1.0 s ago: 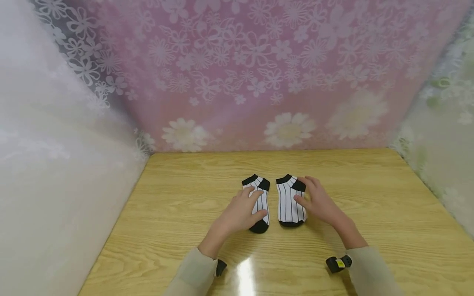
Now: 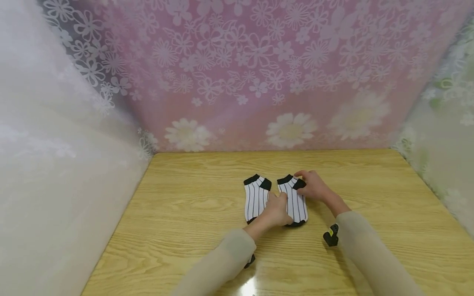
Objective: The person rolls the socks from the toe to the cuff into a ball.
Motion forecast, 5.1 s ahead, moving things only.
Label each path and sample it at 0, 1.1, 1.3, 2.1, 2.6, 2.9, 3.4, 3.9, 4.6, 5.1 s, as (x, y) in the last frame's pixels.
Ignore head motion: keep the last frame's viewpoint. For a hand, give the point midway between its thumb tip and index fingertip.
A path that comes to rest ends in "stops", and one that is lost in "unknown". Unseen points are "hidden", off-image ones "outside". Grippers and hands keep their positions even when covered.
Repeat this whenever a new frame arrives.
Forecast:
white striped ankle sock with black trim: (293, 201) (295, 204) (296, 203) (282, 194) (259, 198) (256, 201) stops
left hand: (293, 211) (293, 213) (297, 213) (285, 205) (264, 210) (261, 212) (260, 217) stops
right hand: (301, 183) (303, 189) (302, 188) (291, 177) (268, 180) (264, 183) stops

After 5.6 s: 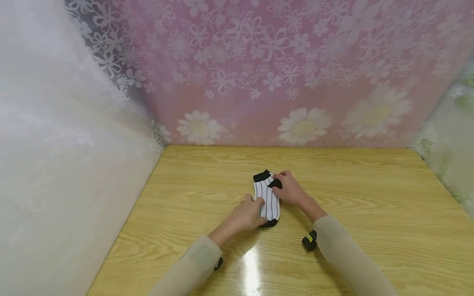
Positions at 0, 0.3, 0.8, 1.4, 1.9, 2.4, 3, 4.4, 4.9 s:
left hand: (270, 209) (268, 211) (266, 225) (268, 217) (268, 220) (269, 222) (267, 219) (270, 215) (270, 212)
right hand: (279, 181) (281, 191) (279, 223) (276, 224) (276, 223) (274, 221) (275, 223) (273, 215) (276, 216)

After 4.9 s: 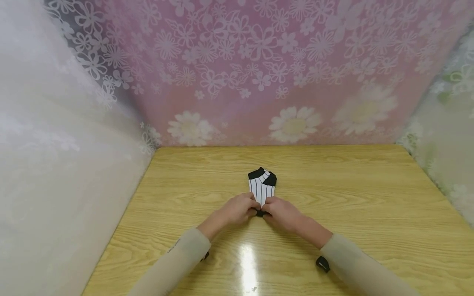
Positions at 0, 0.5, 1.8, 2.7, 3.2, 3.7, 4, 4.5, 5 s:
left hand: (263, 211) (264, 211) (263, 207) (266, 205) (265, 204) (265, 200) stops
right hand: (269, 215) (269, 211) (269, 210) (269, 209) (273, 207) (270, 204) stops

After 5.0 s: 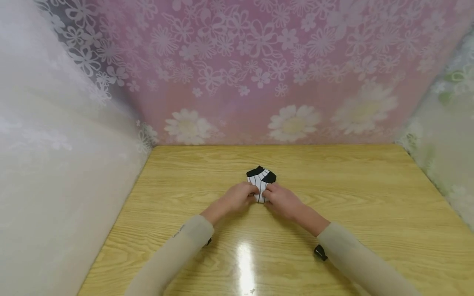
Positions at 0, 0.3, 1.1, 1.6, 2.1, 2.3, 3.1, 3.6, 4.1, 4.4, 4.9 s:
right hand: (270, 200) (268, 197) (270, 195) (270, 195) (274, 200) (274, 197) (274, 198) (275, 195) (273, 193) (275, 196) (280, 193)

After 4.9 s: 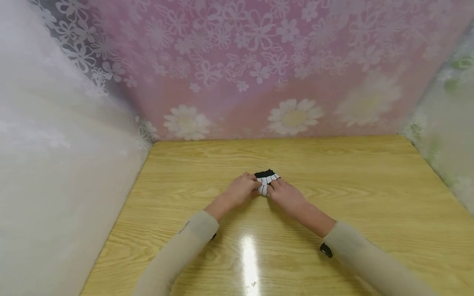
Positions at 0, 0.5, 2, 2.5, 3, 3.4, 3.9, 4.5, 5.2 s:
white striped ankle sock with black trim: (266, 186) (268, 184) (268, 189) (268, 186) (268, 186) (271, 187) (269, 186) (267, 184) (272, 178)
left hand: (266, 189) (267, 186) (264, 187) (262, 186) (264, 186) (266, 185) (266, 184) (263, 176) (279, 173)

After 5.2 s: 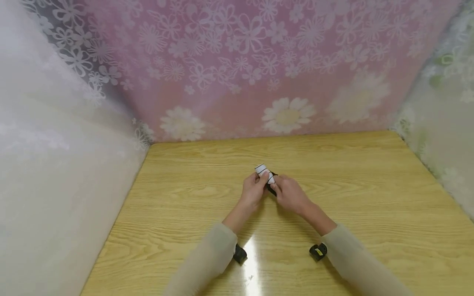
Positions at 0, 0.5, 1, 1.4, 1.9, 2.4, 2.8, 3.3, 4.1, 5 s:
white striped ankle sock with black trim: (266, 177) (264, 172) (262, 171) (266, 167) (263, 165) (269, 170) (268, 178) (260, 174) (264, 176) (262, 182)
white striped ankle sock with black trim: (266, 177) (264, 172) (262, 171) (266, 167) (263, 165) (269, 170) (268, 178) (260, 174) (264, 176) (262, 182)
left hand: (272, 172) (270, 165) (267, 164) (265, 164) (264, 162) (267, 168) (266, 165) (260, 166) (264, 172) (263, 169)
right hand: (277, 186) (272, 179) (269, 176) (274, 172) (271, 176) (278, 172) (278, 175) (268, 179) stops

